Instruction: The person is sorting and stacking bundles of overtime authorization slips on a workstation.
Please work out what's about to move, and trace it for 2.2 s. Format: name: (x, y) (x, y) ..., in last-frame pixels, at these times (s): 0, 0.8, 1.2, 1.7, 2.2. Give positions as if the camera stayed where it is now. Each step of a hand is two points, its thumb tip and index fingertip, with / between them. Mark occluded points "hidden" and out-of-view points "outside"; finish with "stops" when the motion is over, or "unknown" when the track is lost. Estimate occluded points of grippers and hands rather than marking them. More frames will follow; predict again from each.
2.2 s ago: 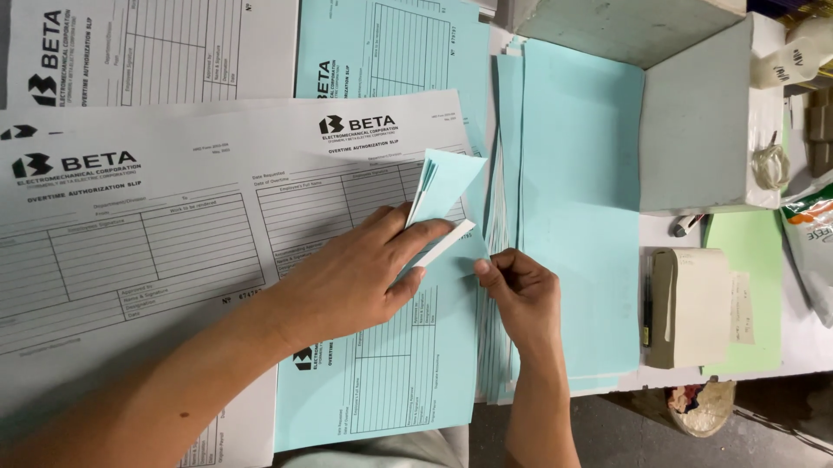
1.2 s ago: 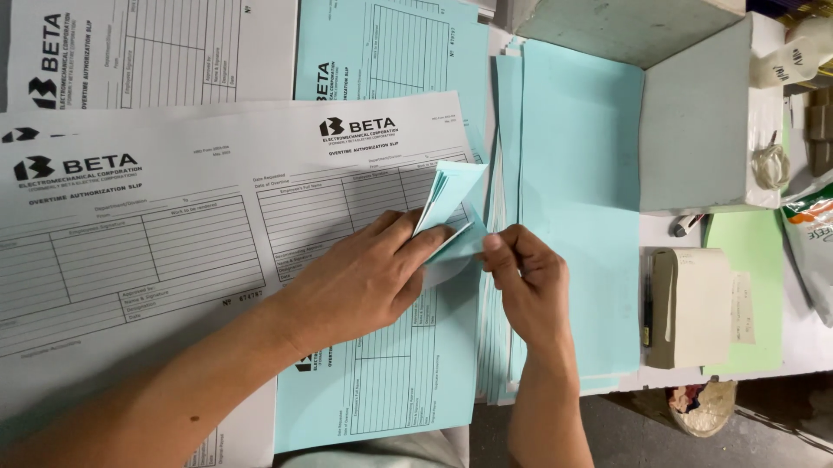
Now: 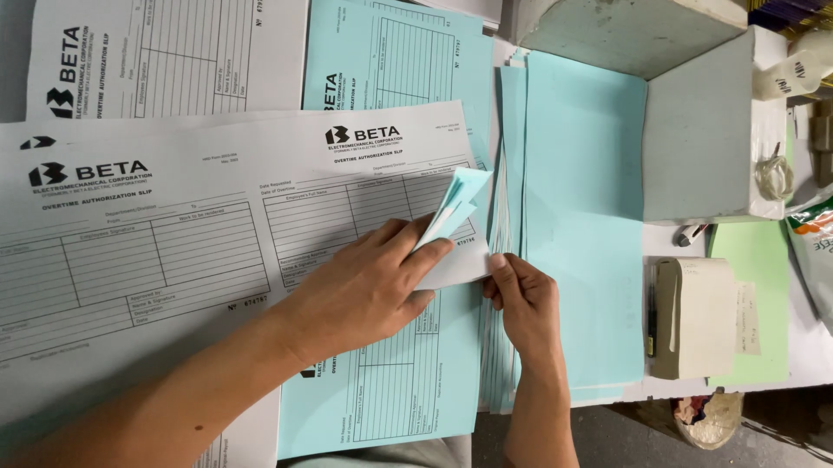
bundle of white and blue overtime slips: (241, 237) (243, 244) (205, 255) (136, 292) (80, 334)
left hand: (428, 304)/(440, 241) (412, 280)/(464, 241) (428, 305)/(413, 273) (337, 245)/(352, 224) (306, 281)/(339, 250)
right hand: (495, 256)/(481, 280) (482, 264)/(487, 278) (475, 271)/(469, 236) (456, 255)/(478, 224) (465, 264)/(480, 227)

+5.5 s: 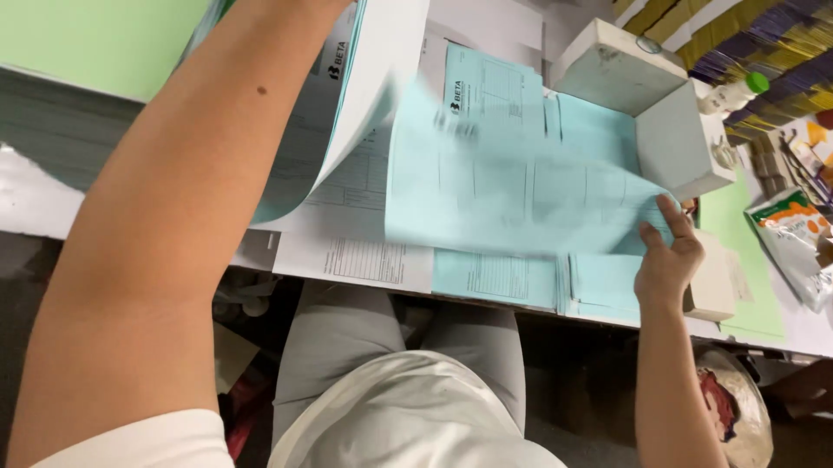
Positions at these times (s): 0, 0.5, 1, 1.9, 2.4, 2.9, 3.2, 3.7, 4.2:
bundle of white and blue overtime slips: hidden hidden hidden (476, 117) (427, 173) (313, 60) (286, 78) (313, 32) (300, 48)
single blue overtime slip: (521, 189) (490, 182) (458, 178) hidden hidden hidden hidden hidden hidden
single blue overtime slip: hidden hidden hidden hidden hidden (481, 184) (477, 175) (487, 165) (503, 152)
right hand: (637, 228)/(652, 201) (604, 223)/(620, 192) (554, 211)/(568, 182) (546, 231)/(559, 226) (572, 192)/(581, 186) (532, 99)/(539, 85) (500, 109)/(516, 85) (524, 97)/(544, 91) (567, 78)/(577, 78)

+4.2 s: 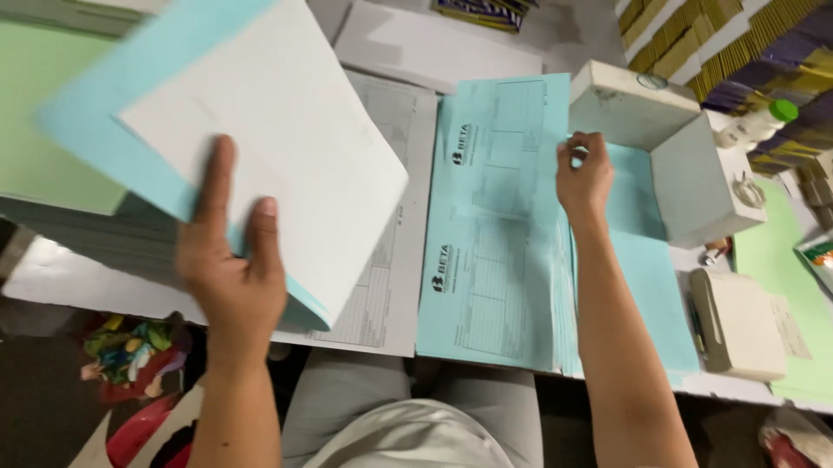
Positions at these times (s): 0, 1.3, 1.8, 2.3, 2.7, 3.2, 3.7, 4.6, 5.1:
bundle of white and blue overtime slips: (247, 156) (360, 299) (429, 145) (411, 310) (428, 306) (469, 322) (416, 251) (418, 312) (405, 225)
single blue overtime slip: (497, 221) (325, 374) hidden hidden hidden hidden hidden hidden hidden
left hand: (270, 199)/(230, 154) (292, 242)/(84, 171) (311, 191)/(315, 163) (364, 377)/(386, 344) (340, 343)/(331, 294) (266, 252)/(252, 224) (256, 281)/(227, 243) (263, 286)/(248, 251) (198, 300)/(163, 251)
right hand: (563, 144)/(574, 144) (442, 170)/(463, 57) unknown

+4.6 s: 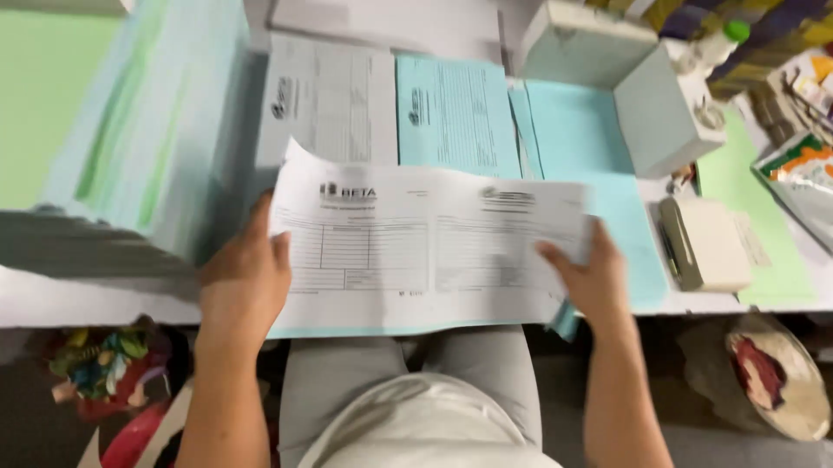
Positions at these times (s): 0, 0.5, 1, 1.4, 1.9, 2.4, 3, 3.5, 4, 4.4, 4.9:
bundle of white and blue overtime slips: (429, 247) (416, 140) (438, 209) (443, 223) (365, 193) (561, 100) (594, 92) (715, 8) (559, 181) (486, 246) (469, 225)
left hand: (276, 238)/(255, 205) (228, 228)/(185, 185) (273, 253)/(256, 226) (282, 253)/(269, 234) (305, 205)/(269, 181) outside (552, 19)/outside (563, 34)/outside (598, 88)/(687, 43) (323, 241)/(320, 219) (274, 214)/(255, 177)
right hand: (544, 253)/(573, 229) (609, 274)/(649, 244) (576, 279)/(606, 255) (428, 272)/(488, 177) (405, 181)/(397, 153) outside (689, 27)/outside (754, 48)/outside unknown

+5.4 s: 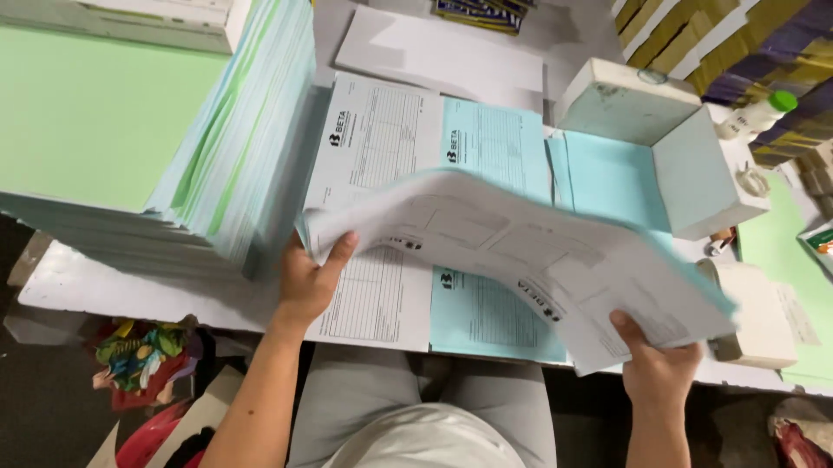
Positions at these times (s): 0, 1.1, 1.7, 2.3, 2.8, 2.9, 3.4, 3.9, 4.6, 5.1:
bundle of white and blue overtime slips: (514, 247) (478, 299) (437, 295) (454, 216) (450, 243) (443, 242) (553, 302) (627, 256) (615, 252) (614, 242)
left hand: (350, 236)/(345, 214) (325, 273)/(321, 256) (324, 271)/(311, 237) (264, 263)/(233, 256) (298, 264)/(292, 242) (292, 255)/(284, 237) (475, 247)/(461, 178) (572, 368)/(586, 330) (614, 426)/(629, 416) (553, 395)/(551, 397)
right hand: (624, 318)/(658, 292) (668, 322)/(672, 331) (579, 319)/(597, 289) (662, 322)/(681, 294) (594, 324)/(607, 305) (602, 323)/(611, 312) (650, 408)/(646, 402) (663, 337)/(656, 330) (665, 341)/(655, 331) (656, 331)/(695, 310)

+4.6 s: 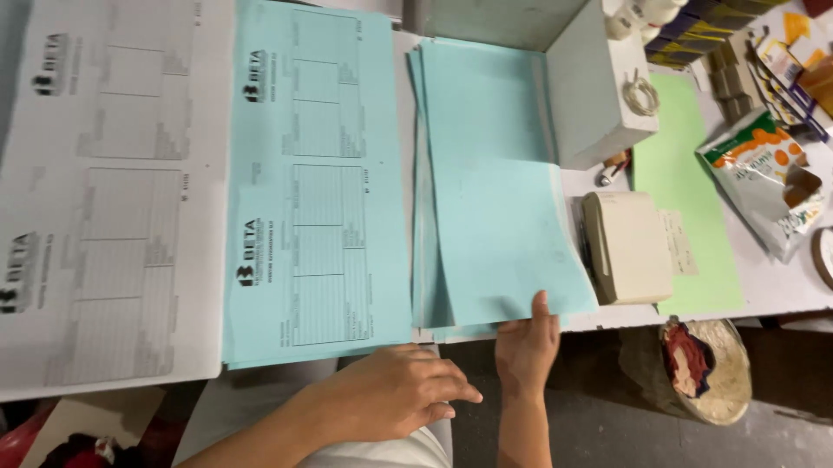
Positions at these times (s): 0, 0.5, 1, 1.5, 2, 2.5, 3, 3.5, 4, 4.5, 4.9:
left hand: (450, 417)/(472, 401) (353, 412)/(358, 409) (262, 299)/(258, 297) (253, 304)/(250, 307) (194, 366)/(197, 355) (63, 428)/(56, 418) (79, 452)/(106, 441) outside/(167, 450) (224, 446)/(219, 407) (230, 394)/(232, 375) (231, 358)/(238, 363)
right hand: (540, 296)/(536, 281) (506, 304)/(547, 282) (305, 265)/(303, 220) (318, 267)/(314, 229) (284, 272)/(277, 234) (197, 374)/(171, 341) (184, 424)/(166, 403) outside (241, 424)/(245, 428) (259, 401)/(260, 398) (332, 403)/(365, 398)

